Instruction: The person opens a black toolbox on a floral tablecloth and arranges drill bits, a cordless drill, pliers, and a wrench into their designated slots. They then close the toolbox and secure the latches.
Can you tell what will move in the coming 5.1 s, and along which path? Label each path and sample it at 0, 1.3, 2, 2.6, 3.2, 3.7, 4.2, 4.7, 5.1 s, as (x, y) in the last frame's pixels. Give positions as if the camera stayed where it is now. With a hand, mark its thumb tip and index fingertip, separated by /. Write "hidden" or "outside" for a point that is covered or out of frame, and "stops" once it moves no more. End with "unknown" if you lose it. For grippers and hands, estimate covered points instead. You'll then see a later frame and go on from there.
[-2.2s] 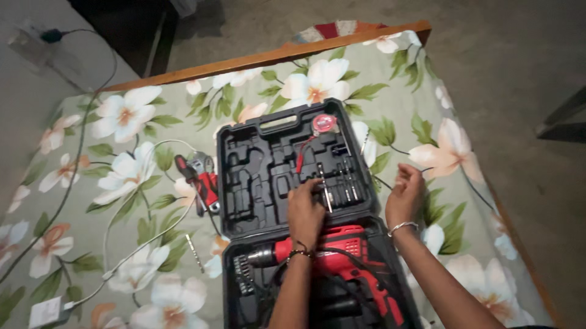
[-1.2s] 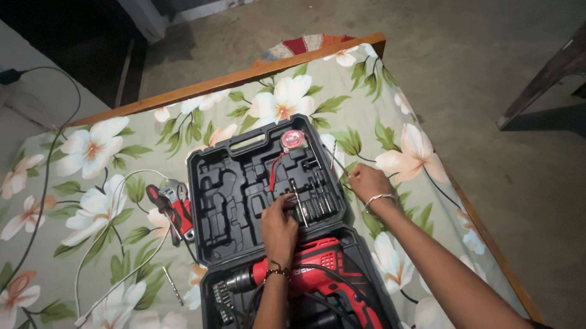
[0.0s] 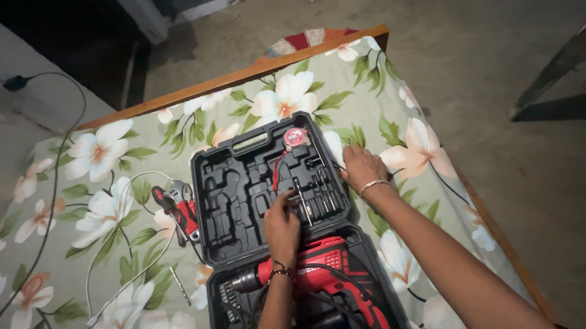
left hand: (288, 209)/(291, 193) (269, 215)/(259, 193) (257, 215)/(250, 198) (265, 212)/(265, 198) (282, 208)/(276, 201) (288, 211)/(273, 209) (287, 213)/(272, 212) (288, 211)/(275, 209) (283, 206)/(279, 210)
right hand: (343, 173)/(349, 157) (370, 191)/(369, 175) (294, 216)/(299, 209) (292, 218)/(282, 198) (291, 220)/(282, 199) (291, 222)/(283, 200) (294, 225)/(283, 203) (291, 222)/(290, 206) (295, 213)/(294, 205)

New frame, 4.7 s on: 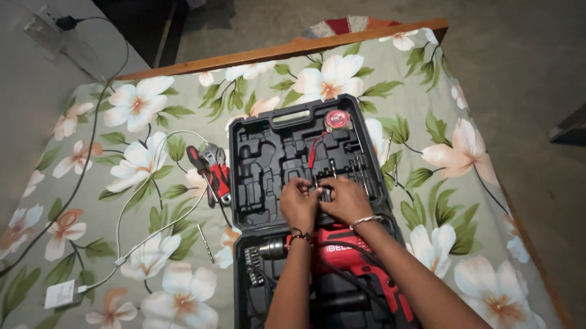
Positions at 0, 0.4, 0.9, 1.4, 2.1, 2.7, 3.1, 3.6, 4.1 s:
short silver drill bit: (317, 186) (321, 190) (322, 191) (323, 192) (321, 188) (341, 186) (354, 185) stops
left hand: (320, 190)/(307, 186) (316, 184)/(311, 187) (314, 183)/(312, 182) (320, 190)/(314, 182) (323, 192)/(313, 182) (323, 173)/(320, 177) (339, 192)/(347, 173) (347, 191)/(348, 177) (352, 195)/(349, 174)
right hand: (322, 202)/(323, 186) (328, 192)/(327, 185) (332, 191)/(325, 176) (326, 204)/(322, 182) (325, 197)/(322, 183) (347, 181)/(354, 163) (350, 193)/(357, 180) (354, 196)/(351, 179) (355, 198)/(353, 178)

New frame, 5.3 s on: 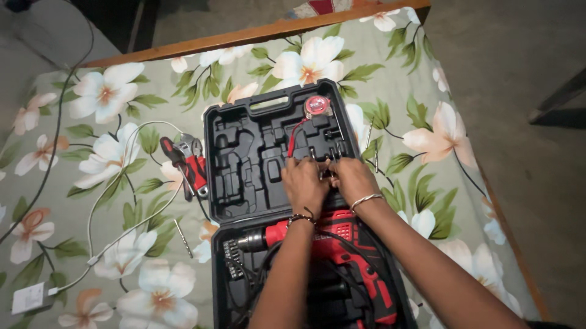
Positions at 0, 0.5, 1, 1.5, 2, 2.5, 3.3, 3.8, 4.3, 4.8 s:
left hand: (330, 179)/(325, 166) (328, 175)/(324, 161) (325, 174)/(319, 156) (331, 177)/(314, 161) (332, 178)/(312, 167) (331, 177)/(309, 168) (332, 176)/(317, 174) (332, 176)/(318, 174) (331, 171)/(314, 171) (331, 177)/(314, 170)
right hand: (334, 177)/(331, 172) (331, 180)/(329, 166) (336, 181)/(333, 166) (334, 181)/(332, 169) (338, 184)/(330, 167) (336, 182)/(332, 168) (342, 188)/(332, 177) (338, 194)/(331, 180) (345, 188)/(334, 177) (339, 183)/(332, 177)

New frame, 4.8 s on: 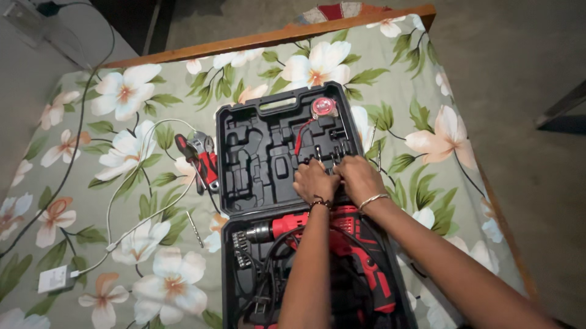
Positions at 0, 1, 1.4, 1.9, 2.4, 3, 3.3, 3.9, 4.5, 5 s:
short silver drill bit: hidden (336, 171) (334, 161) (322, 169) (309, 178) (313, 172) (313, 177) stops
left hand: (337, 175)/(321, 169) (334, 171)/(323, 167) (338, 164)/(328, 164) (290, 167)/(285, 166) (308, 172)/(300, 169) (312, 169)/(305, 163) (318, 183)/(310, 167) (318, 181)/(306, 156) (317, 183)/(306, 160) (317, 178)/(304, 160)
right hand: (344, 181)/(337, 175) (344, 181)/(339, 165) (352, 172)/(347, 156) (350, 176)/(344, 162) (345, 178)/(341, 167) (343, 178)/(341, 168) (341, 179)/(338, 167) (326, 187)/(317, 174) (321, 189)/(317, 181) (327, 190)/(315, 181)

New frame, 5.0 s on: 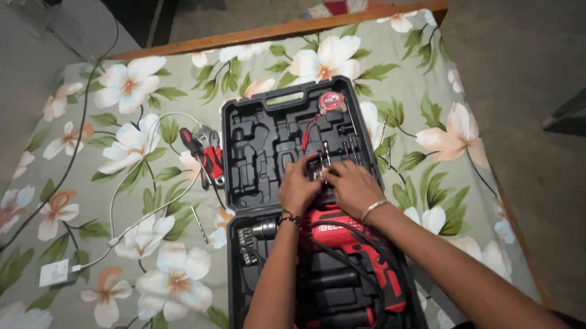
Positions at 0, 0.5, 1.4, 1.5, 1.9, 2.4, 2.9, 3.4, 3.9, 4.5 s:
thin dark drill bit: (389, 153) (389, 153) (385, 151) (384, 149) (388, 144) (319, 170) (315, 178) stops
left hand: (326, 174)/(313, 156) (324, 178)/(317, 158) (351, 161)/(352, 147) (333, 156)/(331, 142) (295, 169)/(289, 158) (317, 180)/(308, 164) (318, 183)/(312, 168) (317, 187)/(310, 164) (317, 186)/(313, 165) (314, 183)/(315, 162)
right hand: (337, 187)/(324, 177) (339, 182)/(329, 174) (388, 155)/(392, 148) (388, 155)/(389, 150) (385, 156)/(390, 149) (322, 172)/(324, 166) (325, 178)/(318, 163) (321, 186)/(318, 169) stops

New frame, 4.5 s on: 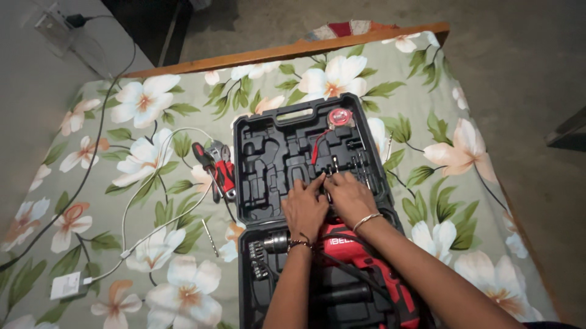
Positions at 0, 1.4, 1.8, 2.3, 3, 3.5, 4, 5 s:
silver twist drill bit: (389, 146) (394, 143) (366, 160) (351, 173) (353, 182) (352, 181) (353, 185) (345, 181)
left hand: (322, 196)/(322, 176) (346, 172)/(346, 151) (327, 173)/(321, 155) (343, 186)/(343, 175) (349, 183)/(343, 170) (313, 178)/(305, 163) (311, 178)/(303, 162) (303, 191)/(302, 180)
right hand: (331, 195)/(327, 183) (391, 158)/(400, 150) (367, 168)/(372, 156) (355, 185)/(356, 174) (358, 193)/(350, 172) (346, 184)/(352, 172) (347, 174)/(354, 172) (344, 161)/(347, 164)

